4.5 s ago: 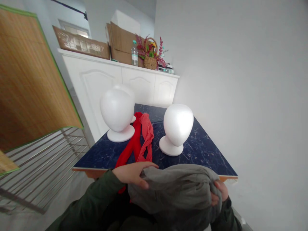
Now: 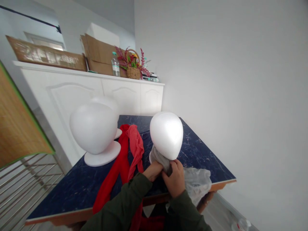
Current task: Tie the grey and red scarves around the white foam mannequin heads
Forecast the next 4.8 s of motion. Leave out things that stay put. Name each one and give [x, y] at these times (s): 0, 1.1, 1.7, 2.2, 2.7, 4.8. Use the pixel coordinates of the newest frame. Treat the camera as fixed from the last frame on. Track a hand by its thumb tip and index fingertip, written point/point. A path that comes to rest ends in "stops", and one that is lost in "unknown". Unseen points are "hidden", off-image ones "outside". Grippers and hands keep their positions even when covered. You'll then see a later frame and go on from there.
white foam mannequin head: [166, 139] [161, 140] [180, 119] [186, 117] stops
white foam mannequin head: [95, 132] [95, 132] [95, 132] [95, 132] [95, 132] [159, 138]
grey scarf: [183, 173] [161, 170] [180, 140] [183, 133] stops
right hand: [165, 171]/[169, 163] [175, 162]/[170, 153] [188, 132]/[186, 130] [187, 132]/[187, 130] [189, 132]/[194, 130] unknown

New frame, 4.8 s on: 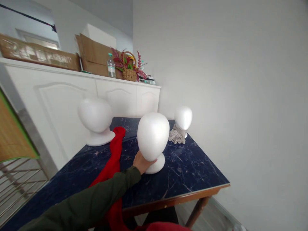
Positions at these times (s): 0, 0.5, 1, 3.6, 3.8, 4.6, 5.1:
coral red scarf: hidden outside outside [158, 171] [154, 174] [145, 170] [147, 180]
left hand: [155, 158]/[151, 147] outside/[167, 230] outside/[130, 218] [133, 156]/[143, 156] [141, 163]/[147, 158] [145, 170]/[150, 161] [147, 169]/[149, 162]

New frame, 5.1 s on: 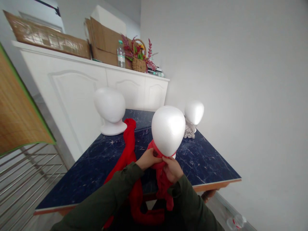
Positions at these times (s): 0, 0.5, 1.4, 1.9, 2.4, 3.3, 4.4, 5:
white foam mannequin head: [167, 135] [167, 135] [167, 135] [167, 135] [161, 126] [168, 133] hidden [204, 125]
coral red scarf: [161, 170] [158, 167] [159, 159] [157, 157] [151, 152] [157, 155] hidden [197, 143]
right hand: [162, 157]/[161, 154] [162, 162]/[161, 158] [166, 161]/[162, 157] [166, 160]/[162, 160] [169, 157]/[167, 157] [166, 161]/[164, 155] unknown

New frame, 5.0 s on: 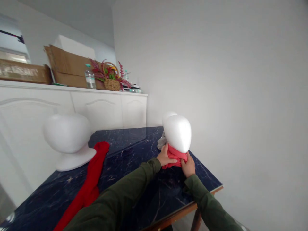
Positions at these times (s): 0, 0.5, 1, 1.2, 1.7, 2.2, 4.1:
white foam mannequin head: [178, 137] [184, 136] stops
white foam mannequin head: [69, 139] [69, 139] [69, 139] [69, 139] [69, 139] [70, 138] [132, 161]
deep red scarf: [90, 186] [90, 186] [90, 186] [95, 210] [141, 178] [145, 170] hidden
left hand: [177, 162]/[170, 142] [168, 162]/[164, 148] [98, 191]/[91, 184] [101, 190]/[105, 182] [94, 176]/[92, 168] [85, 152]/[65, 153] unknown
right hand: [182, 158]/[185, 151] [181, 156]/[189, 148] [191, 171]/[193, 169] [178, 177]/[177, 181] [143, 162]/[143, 164] [146, 160]/[143, 165] unknown

